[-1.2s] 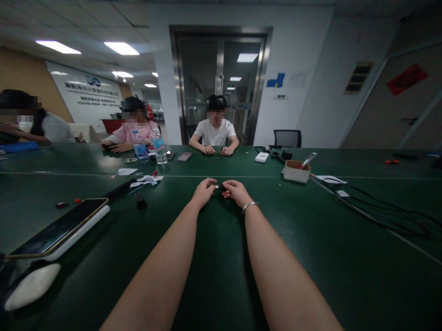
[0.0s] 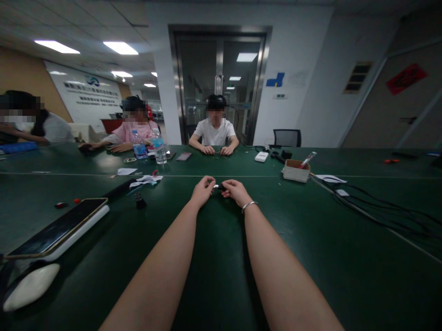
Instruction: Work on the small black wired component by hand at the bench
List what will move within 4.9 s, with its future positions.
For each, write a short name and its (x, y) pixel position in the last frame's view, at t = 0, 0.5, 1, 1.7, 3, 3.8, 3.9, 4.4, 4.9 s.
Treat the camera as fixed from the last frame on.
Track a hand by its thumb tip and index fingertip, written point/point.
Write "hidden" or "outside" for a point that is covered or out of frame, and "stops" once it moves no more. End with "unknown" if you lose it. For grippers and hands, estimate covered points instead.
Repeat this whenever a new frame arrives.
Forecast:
left hand: (215, 182)/(215, 182) (214, 183)/(214, 183) (215, 182)/(215, 181) (216, 182)/(215, 183) (217, 181)/(212, 194) (218, 185)/(218, 184) (217, 184)/(216, 185) (216, 181)/(214, 187) (210, 177)/(211, 184)
right hand: (222, 183)/(222, 184) (221, 183)/(223, 183) (221, 186)/(221, 184) (216, 193)/(219, 188) (215, 196)/(216, 190) (216, 189)/(218, 186) (217, 189)/(218, 186) (218, 191)/(217, 185) (216, 193)/(220, 188)

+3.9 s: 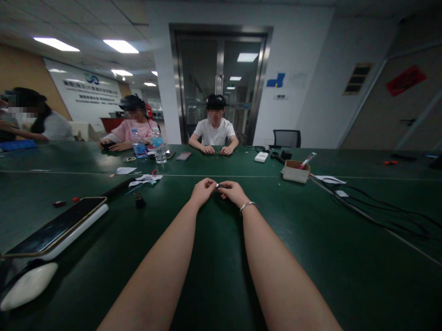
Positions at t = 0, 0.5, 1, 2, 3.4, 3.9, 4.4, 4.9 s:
small black component with metal tip: (218, 187) (217, 186) (218, 189) (222, 185) (315, 204) stops
small black component with metal tip: (139, 200) (139, 200) (139, 200) (139, 200) hidden (218, 189) stops
left hand: (216, 183)/(216, 184) (216, 181)/(214, 187) (210, 176)/(211, 184) (204, 174)/(209, 178) (194, 181)/(187, 187) (224, 190)/(220, 189) (219, 185)/(216, 185) (217, 186)/(217, 184)
right hand: (217, 189)/(217, 186) (218, 191)/(217, 185) (216, 193)/(219, 188) (219, 187)/(218, 186) (310, 199)/(315, 200) (288, 168)/(298, 155) (219, 185)/(219, 184) (223, 185)/(223, 182)

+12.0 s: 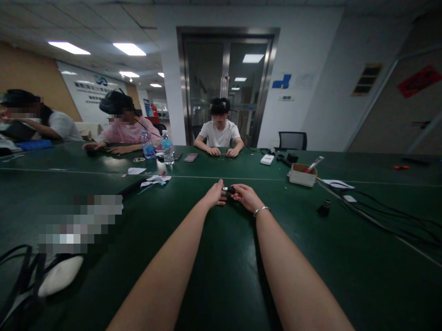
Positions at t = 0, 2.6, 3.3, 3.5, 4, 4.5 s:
right hand: (232, 186)/(232, 187) (232, 186)/(232, 187) (231, 191)/(230, 187) (229, 189)/(229, 188) (228, 192)/(227, 188) (232, 196)/(229, 189)

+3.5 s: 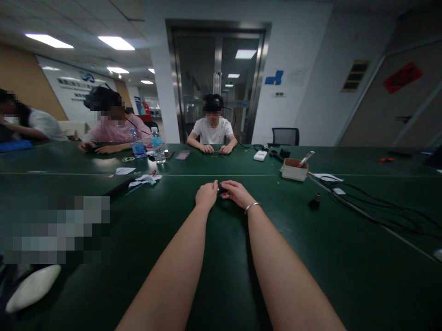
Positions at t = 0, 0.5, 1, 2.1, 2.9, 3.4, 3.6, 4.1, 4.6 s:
left hand: (218, 180)/(218, 192) (217, 181)/(218, 191) (217, 179)/(218, 192) (216, 183)/(218, 181) stops

